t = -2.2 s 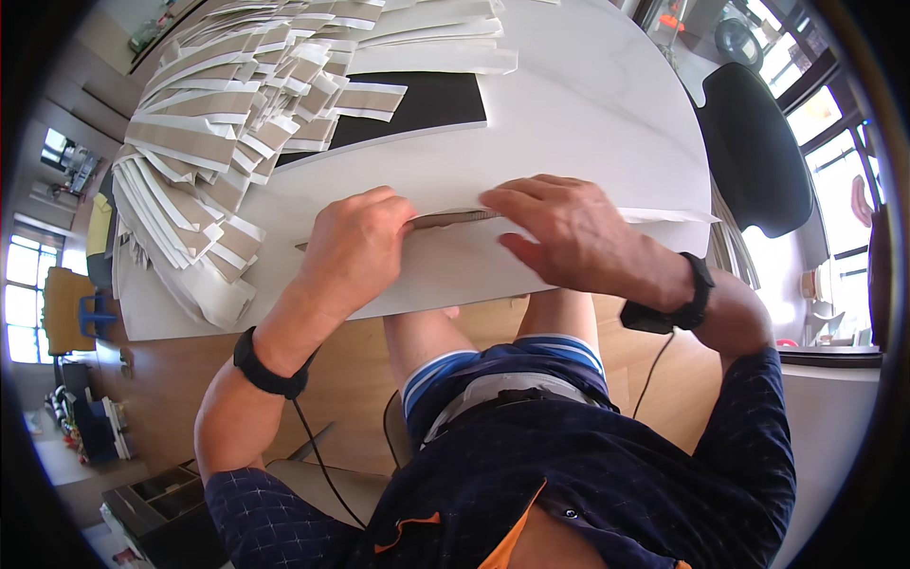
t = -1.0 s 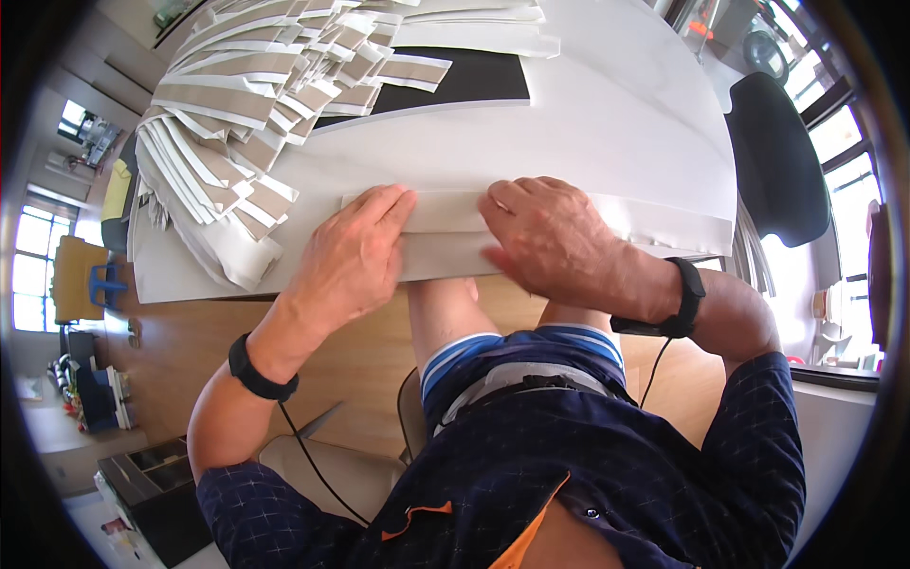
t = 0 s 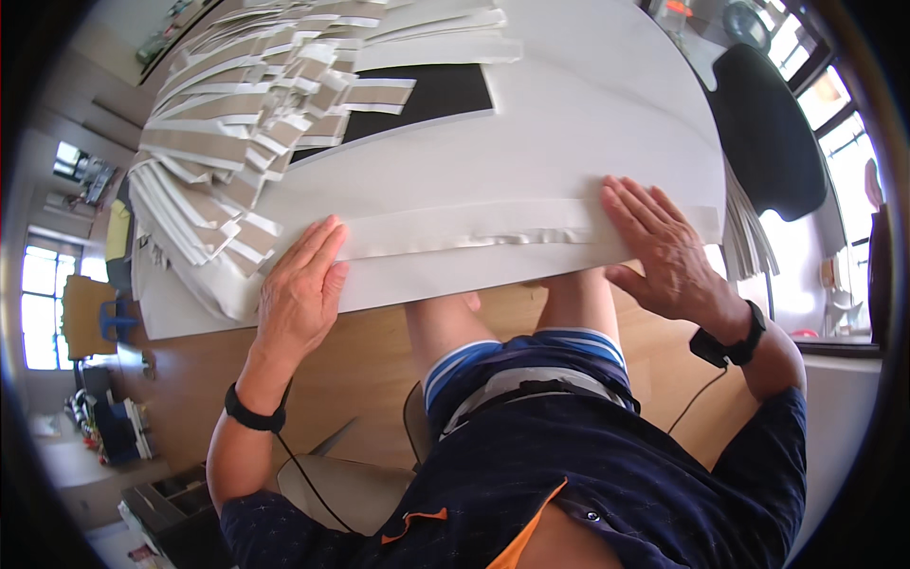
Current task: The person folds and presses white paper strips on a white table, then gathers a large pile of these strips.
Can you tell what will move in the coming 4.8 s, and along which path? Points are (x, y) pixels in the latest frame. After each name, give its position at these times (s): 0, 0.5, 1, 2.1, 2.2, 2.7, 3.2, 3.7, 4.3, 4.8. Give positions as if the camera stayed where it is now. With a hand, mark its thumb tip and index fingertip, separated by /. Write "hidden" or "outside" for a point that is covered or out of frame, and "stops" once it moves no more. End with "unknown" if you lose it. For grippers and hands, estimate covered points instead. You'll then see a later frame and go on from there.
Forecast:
white paper strip with tan stripe: (491, 225) (504, 217) (508, 192) (520, 226) (515, 246) (578, 250) (479, 196) (476, 191) (485, 192) (485, 196)
left hand: (345, 264)/(341, 230) (336, 237)/(324, 202) (330, 229)/(333, 214) (497, 336)/(501, 310) (533, 327)/(540, 303) (567, 222)/(586, 216) (482, 196)/(486, 200) (483, 187)/(471, 180) stops
right hand: (603, 278)/(612, 191) (678, 221)/(674, 182) (683, 191)/(682, 180) (680, 265)/(685, 259) (680, 310)/(684, 305) (637, 385)/(637, 377) (694, 237)/(691, 225) (559, 147)/(565, 131) (559, 147)/(574, 128) (579, 145)/(586, 128)

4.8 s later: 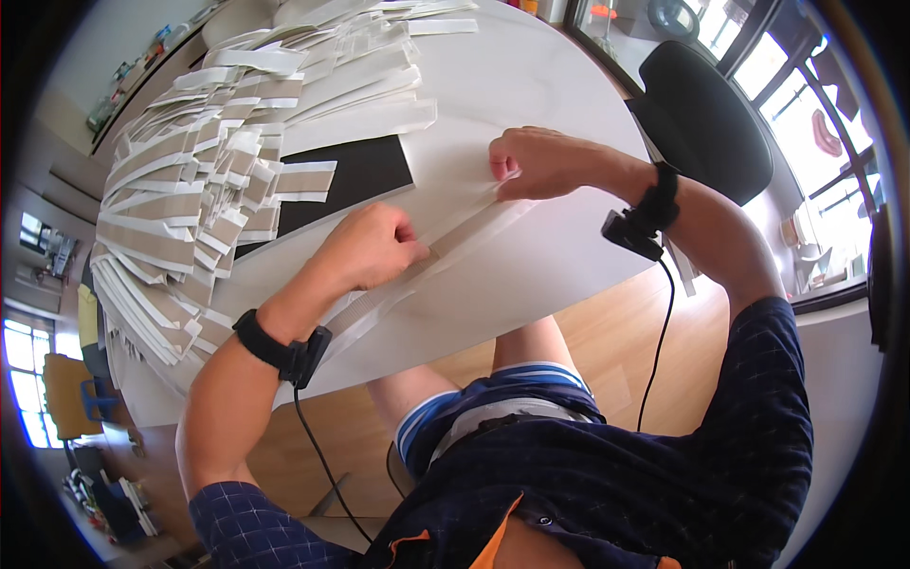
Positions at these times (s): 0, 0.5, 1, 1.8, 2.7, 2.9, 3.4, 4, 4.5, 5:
white paper strip with tan stripe: (419, 266) (420, 272) (426, 262) (439, 266) (414, 257) (411, 263) (408, 281) (423, 285) (424, 253) (422, 260)
left hand: (419, 253)/(403, 252) (423, 250)/(413, 246) (429, 255)/(417, 254) (427, 287)/(437, 266) (358, 294)/(355, 281) (359, 289)/(358, 280) (361, 306)/(372, 287) (355, 309)/(372, 284) (346, 292)/(349, 279) (334, 307)/(330, 303)
right hand: (504, 198)/(511, 176) (518, 198)/(511, 182) (524, 200)/(526, 188) (498, 271)/(475, 217) (528, 205)/(518, 201) (487, 226)/(470, 212) (446, 285)/(433, 270) (514, 285)/(503, 246) (537, 219)/(526, 210) (437, 261)/(429, 251)

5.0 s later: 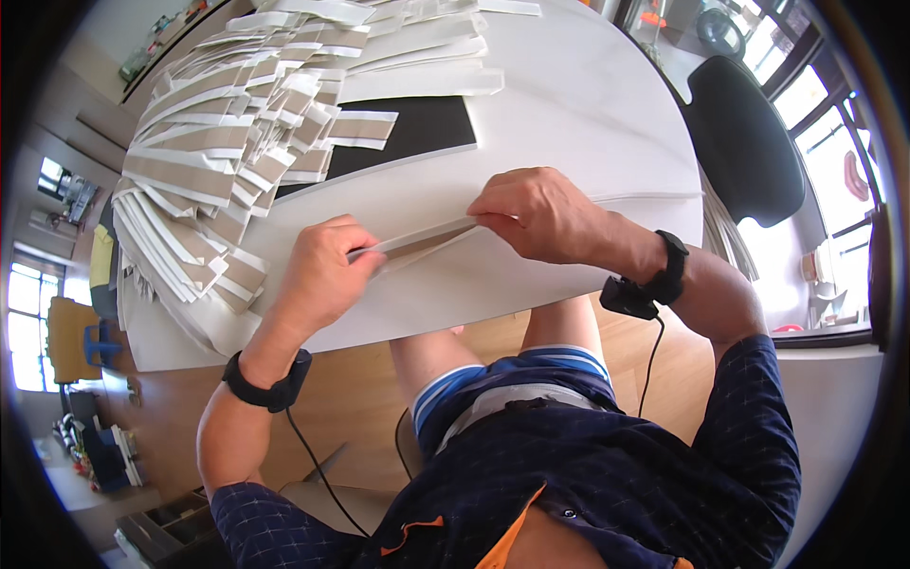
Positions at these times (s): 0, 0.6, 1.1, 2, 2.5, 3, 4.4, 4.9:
white paper strip with tan stripe: (476, 220) (467, 243) (481, 241) (455, 242) (506, 220) (487, 215) (499, 270) (500, 274)
left hand: (377, 257)/(373, 254) (360, 298)/(377, 261) (369, 296)/(373, 257) (381, 350)/(344, 270) (356, 348)/(334, 271) (436, 335)/(408, 240) (305, 289)/(305, 270) (302, 264)/(303, 245)
right hand: (491, 224)/(485, 212) (498, 256)/(491, 242) (482, 323)/(471, 230) (536, 310)/(527, 207) (540, 294)/(551, 199) (469, 198)/(481, 185) (687, 258)/(686, 257) (691, 267)/(682, 270)

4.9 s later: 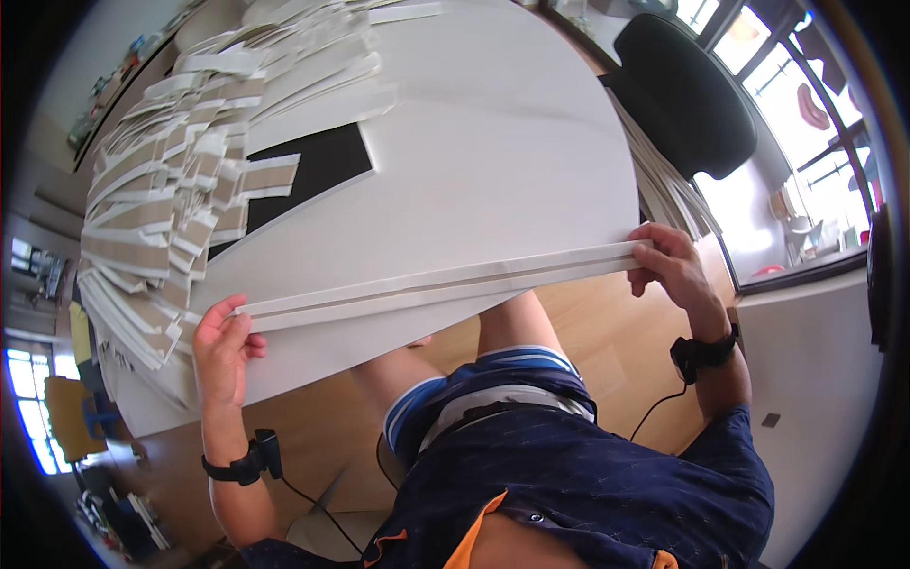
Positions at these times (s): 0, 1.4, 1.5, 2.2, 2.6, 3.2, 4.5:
white paper strip with tan stripe: (438, 286) (649, 162) (647, 163) hidden hidden hidden hidden
bunch of white and tan paper strips: hidden hidden hidden hidden hidden (206, 68) (172, 81)
left hand: (244, 316)/(244, 297) (267, 234)/(269, 218) (268, 234)/(270, 219) (229, 143)/(234, 136) (243, 237)/(248, 211) (167, 312)/(165, 285) (269, 352)/(260, 329)
right hand: (634, 243)/(626, 248) (704, 222)/(705, 228) (704, 223)/(705, 229) (617, 109)/(613, 118) (278, 58)/(290, 66) (258, 69)/(276, 51) (205, 68)/(206, 67)

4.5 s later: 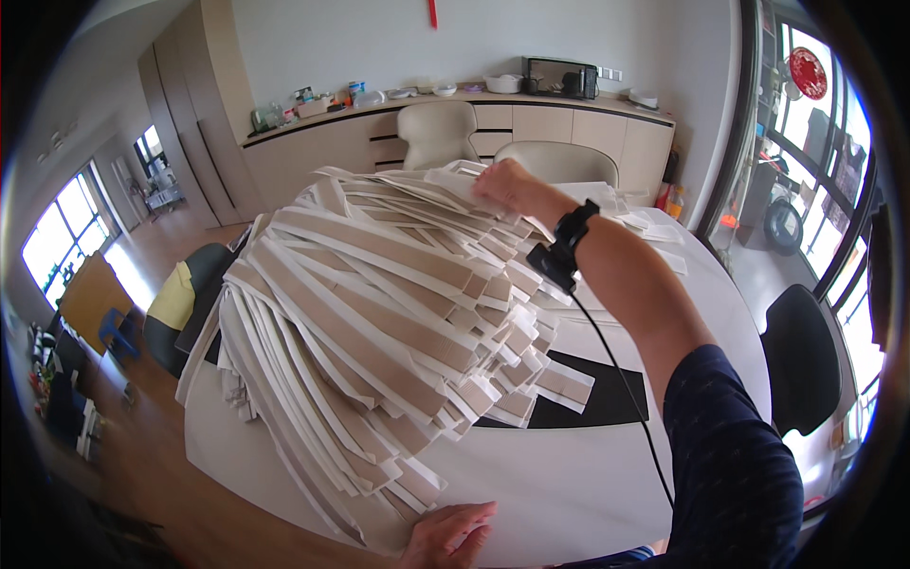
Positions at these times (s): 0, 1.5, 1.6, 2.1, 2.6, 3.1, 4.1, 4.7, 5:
bunch of white and tan paper strips: (448, 185) (458, 249) (463, 247) (426, 189) (369, 184) (400, 217) (665, 176) (732, 239) (703, 185)
left hand: (485, 523)/(490, 503) (425, 231)/(379, 236) (407, 202)/(381, 200) (295, 148)/(294, 152) (208, 232)/(229, 206) (444, 320)/(429, 269) (382, 230)/(348, 201) (470, 321)/(461, 302) (486, 352)/(482, 332)
right hand: (488, 200)/(488, 200) (571, 346)/(554, 344) (575, 361)/(555, 360) (570, 409)/(554, 396) (558, 234)/(563, 223) (434, 268)/(376, 186) (761, 175)/(755, 163) (757, 193)/(743, 171) (730, 174)/(715, 161)

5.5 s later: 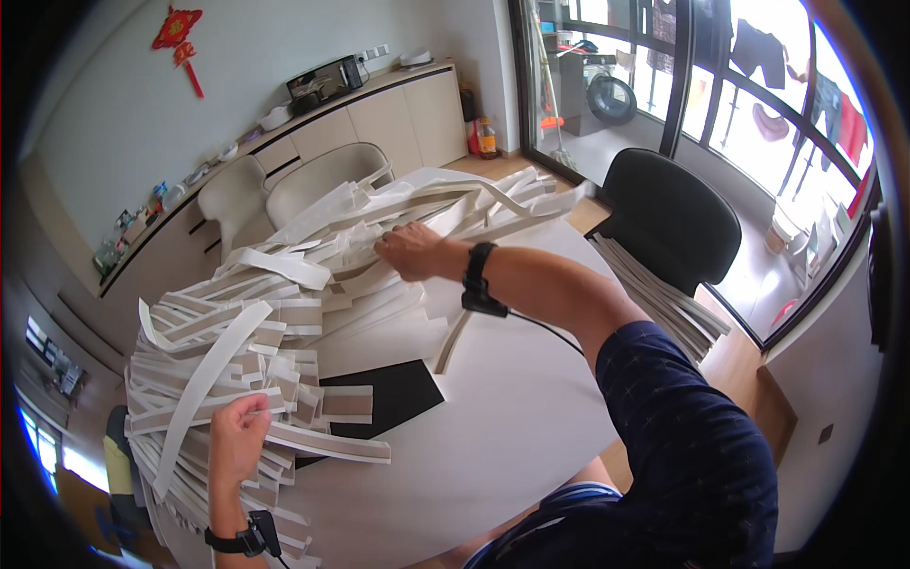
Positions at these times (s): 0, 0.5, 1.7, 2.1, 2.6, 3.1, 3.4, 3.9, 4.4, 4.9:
bunch of white and tan paper strips: (434, 228) (440, 221) (422, 142) (371, 132) (368, 197) (377, 197) stops
white paper strip with tan stripe: (199, 381) (199, 381) (199, 381) (199, 381) (199, 381) (208, 387) (209, 396) (317, 459) (386, 430) (443, 446)
left hand: (267, 416)/(264, 400) (258, 430)/(256, 411) (273, 442)/(270, 421) (235, 437)/(232, 416) (195, 438)/(190, 421) (187, 436)/(167, 407) (199, 433)/(183, 409) (286, 482)/(285, 473) (353, 460)/(355, 457) (386, 506)/(366, 462)
right hand: (400, 261)/(389, 251) (475, 212)/(460, 176) (406, 173)/(421, 143) (332, 159)/(331, 135) (320, 240)/(307, 222) (436, 172)/(433, 165) (453, 236)/(447, 229) (442, 392)/(432, 369) (488, 351)/(491, 361) (568, 313)/(573, 318)

